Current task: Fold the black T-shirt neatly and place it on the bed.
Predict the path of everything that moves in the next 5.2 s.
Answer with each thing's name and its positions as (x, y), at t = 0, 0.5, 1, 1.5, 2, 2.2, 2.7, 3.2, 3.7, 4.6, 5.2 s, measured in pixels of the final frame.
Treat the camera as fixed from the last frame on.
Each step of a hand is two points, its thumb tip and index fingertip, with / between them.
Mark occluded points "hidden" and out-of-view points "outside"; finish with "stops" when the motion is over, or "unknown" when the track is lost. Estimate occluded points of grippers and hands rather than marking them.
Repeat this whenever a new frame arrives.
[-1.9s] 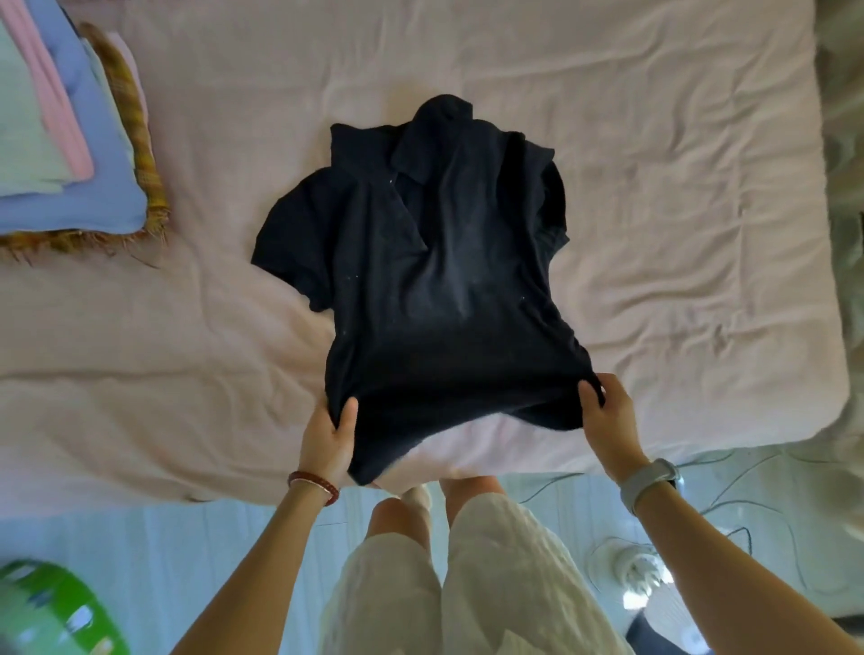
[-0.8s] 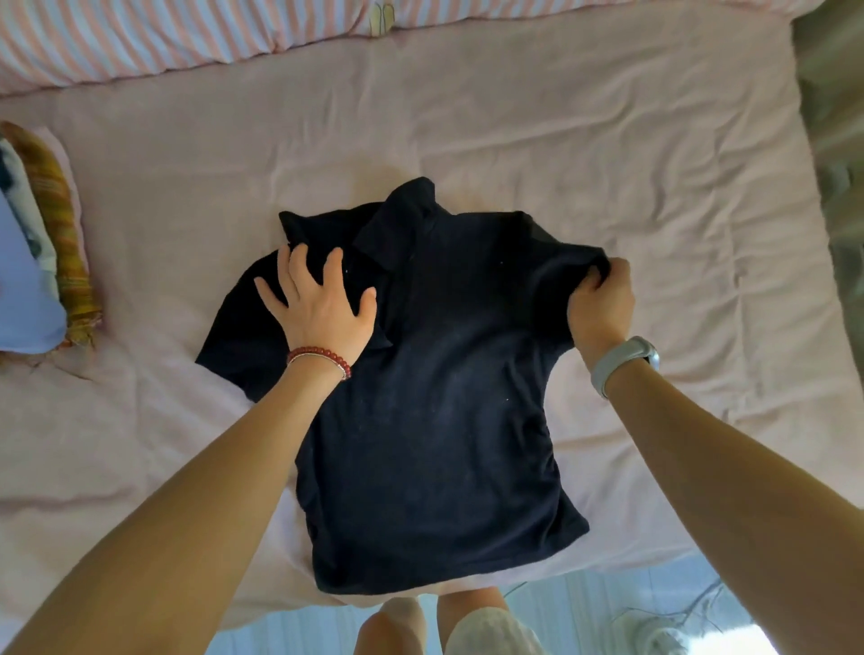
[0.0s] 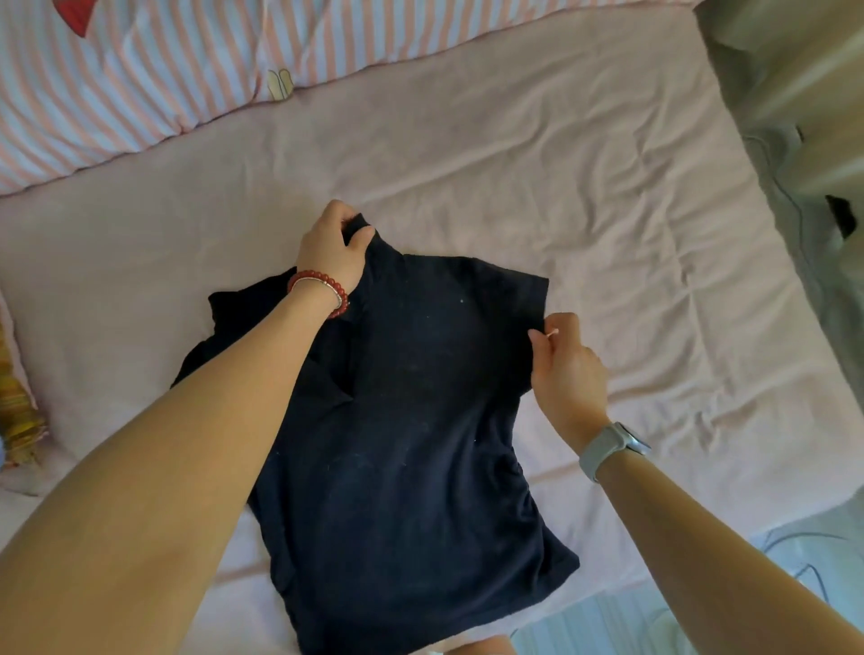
black collared T-shirt: (398, 446) (388, 445) (371, 449) (376, 447) (372, 437) (375, 443) (375, 444) (360, 453) (373, 448) (373, 435) (386, 511)
left hand: (362, 222)/(354, 216) (244, 353)/(204, 328) (149, 346)/(144, 358) (199, 367)/(176, 360) (214, 288)/(198, 285) (219, 346)/(193, 345) (167, 400)/(173, 417) (172, 401)/(164, 400) (281, 418)/(256, 378) (228, 284)/(234, 288) (277, 578)/(286, 555)
right hand: (536, 329)/(545, 334) (438, 358)/(427, 324) (390, 346)/(385, 296) (385, 278)/(389, 230) (368, 244)/(388, 226) (424, 274)/(451, 253) (499, 288)/(509, 306) (468, 290)/(478, 288) (396, 368)/(383, 324) (351, 261)/(377, 247) (479, 455)/(444, 437)

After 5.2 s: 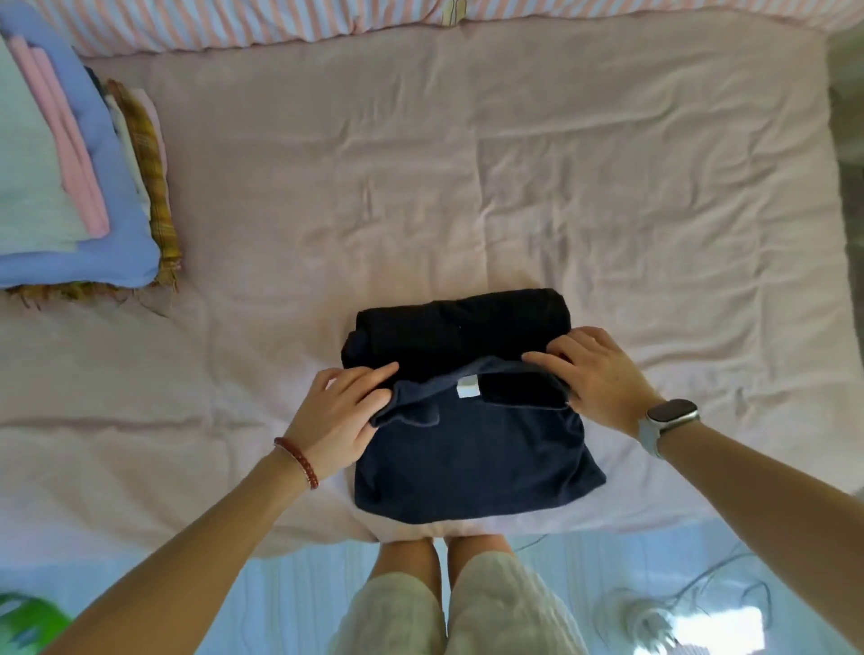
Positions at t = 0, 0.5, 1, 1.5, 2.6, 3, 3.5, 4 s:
black collared T-shirt: (466, 398) (461, 429) (459, 433) (464, 427) (433, 348) (392, 350) (388, 365) (388, 369)
left hand: (365, 429)/(379, 411) (382, 530)/(387, 511) (414, 408)/(417, 372) (383, 371)/(370, 330) (342, 312)/(340, 298) (339, 333)/(346, 337) (339, 338)/(352, 350) (302, 379)/(299, 403)
right hand: (558, 370)/(532, 348) (594, 487)/(542, 462) (502, 416)/(485, 381) (535, 371)/(533, 329) (469, 303)/(484, 286) (416, 304)/(404, 278) (400, 286)/(427, 285) (455, 316)/(462, 326)

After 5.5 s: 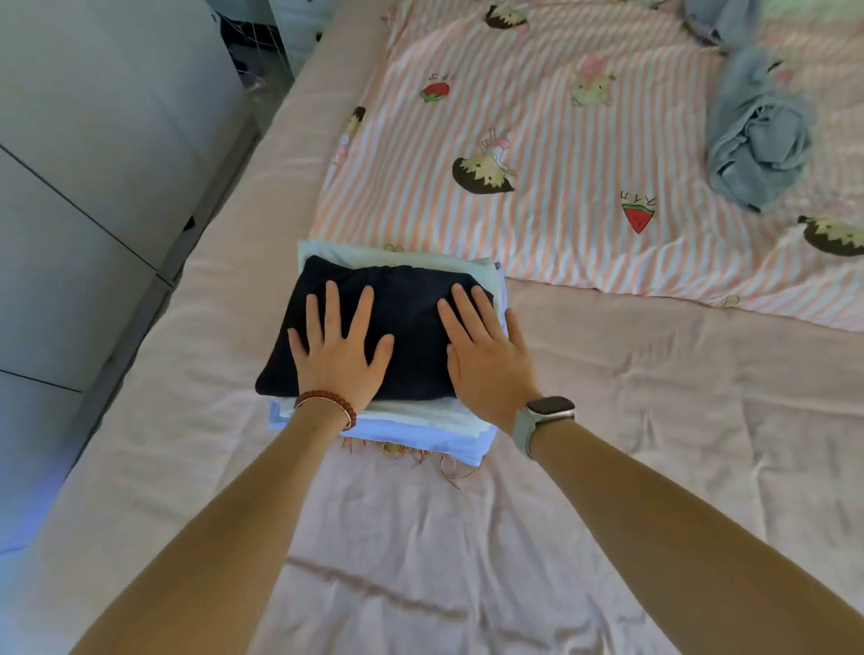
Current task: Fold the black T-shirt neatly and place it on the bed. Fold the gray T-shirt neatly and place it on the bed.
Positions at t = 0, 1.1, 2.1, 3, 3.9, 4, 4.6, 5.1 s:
black collared T-shirt: (385, 331) hidden hidden hidden (305, 294) stops
gray printed T-shirt: (756, 135) (756, 135) (774, 268) (754, 554) outside (863, 549) (772, 520) (758, 523)
left hand: (386, 336)/(363, 286) (703, 256)/(689, 222) (771, 310)/(760, 296) (760, 573)/(697, 512) (782, 543)/(808, 564) (725, 574)/(698, 572) (762, 500)/(745, 458) (788, 444)/(778, 401)
right hand: (454, 344)/(445, 298) (797, 256)/(799, 232) (760, 420)/(757, 431) (835, 569)/(818, 554) outside outside outside outside

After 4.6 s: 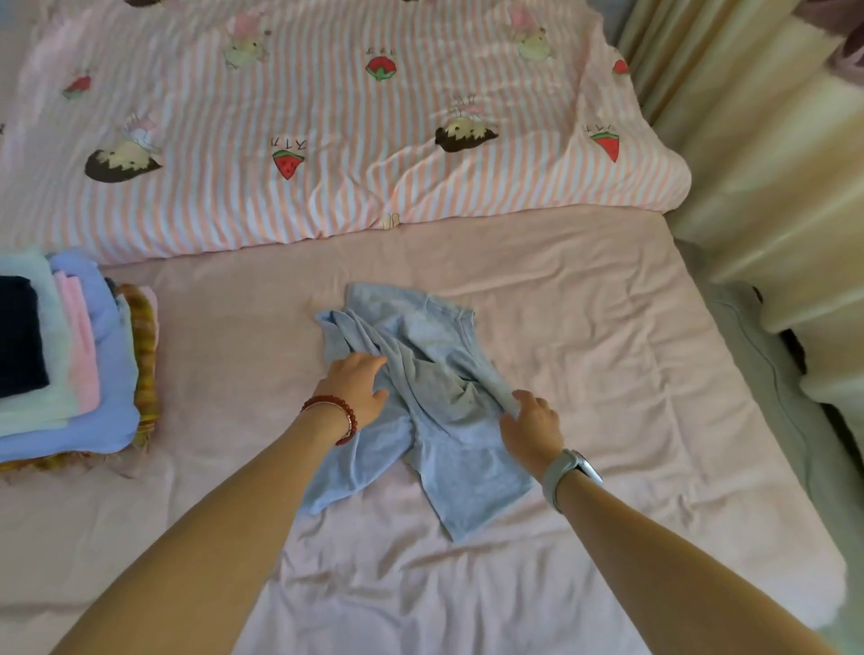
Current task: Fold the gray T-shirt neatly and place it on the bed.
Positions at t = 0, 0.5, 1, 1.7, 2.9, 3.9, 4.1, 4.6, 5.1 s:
gray printed T-shirt: (425, 398) (455, 391) (469, 379) outside (404, 442) (409, 426) (412, 429) (421, 434) (423, 461)
left hand: (384, 385)/(382, 354) (451, 328)/(445, 294) (418, 307)/(394, 313) (132, 79)/(162, 65) (236, 572)/(249, 566) (409, 519)/(393, 467) (391, 512)/(378, 473) (362, 574)/(351, 592) (377, 645)/(381, 613)
right hand: (510, 416)/(513, 391) (516, 428)/(524, 423) (550, 371)/(555, 376) (648, 72)/(657, 54) (597, 513)/(594, 505) (448, 487)/(442, 446) (467, 488)/(464, 450) (515, 561)/(525, 543) (553, 639)/(518, 591)

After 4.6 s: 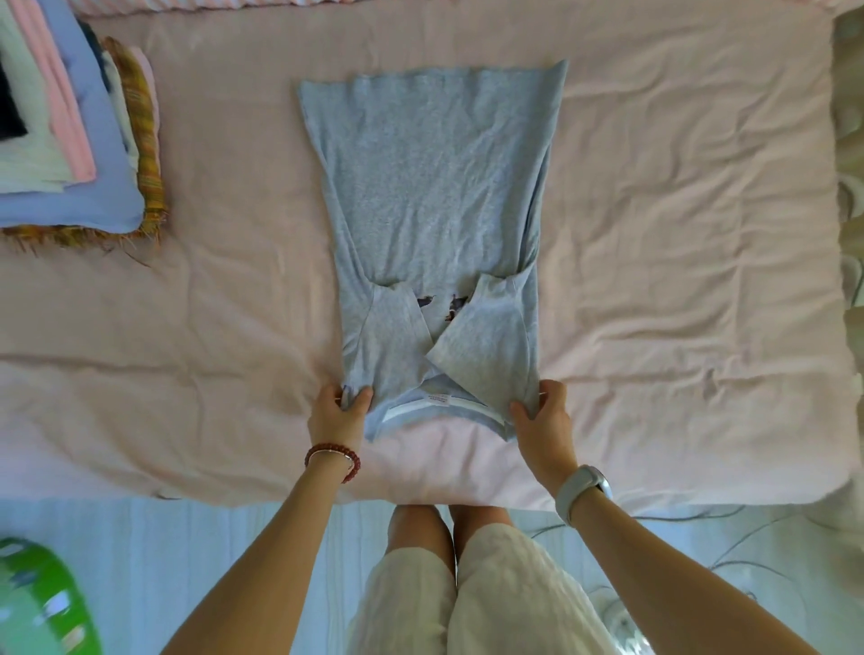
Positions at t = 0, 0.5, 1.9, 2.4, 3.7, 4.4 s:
gray printed T-shirt: (439, 250) (437, 271) (442, 185) (435, 168) (355, 178) (376, 203)
left hand: (366, 388)/(354, 400) (373, 443)/(379, 419) (320, 101)/(313, 110) (352, 102)/(355, 102) (325, 210)/(322, 226) (314, 150)/(297, 152)
right hand: (517, 401)/(531, 388) (539, 468)/(515, 424) (556, 94)/(583, 76) (527, 129)/(532, 97) (400, 179)/(389, 150) (440, 201)/(456, 188)

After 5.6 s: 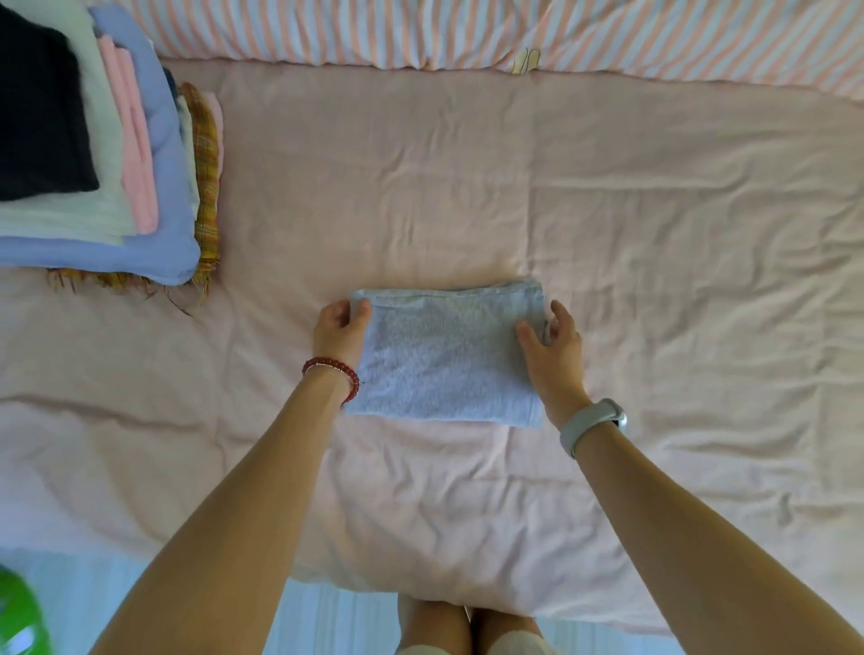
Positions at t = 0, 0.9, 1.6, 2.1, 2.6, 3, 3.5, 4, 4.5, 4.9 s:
gray printed T-shirt: (445, 354) (434, 366) outside outside outside outside hidden hidden hidden hidden
left hand: (366, 297)/(357, 320) (317, 309)/(321, 324) outside outside outside unknown
right hand: (520, 319)/(543, 302) (509, 333)/(518, 334) outside outside outside unknown

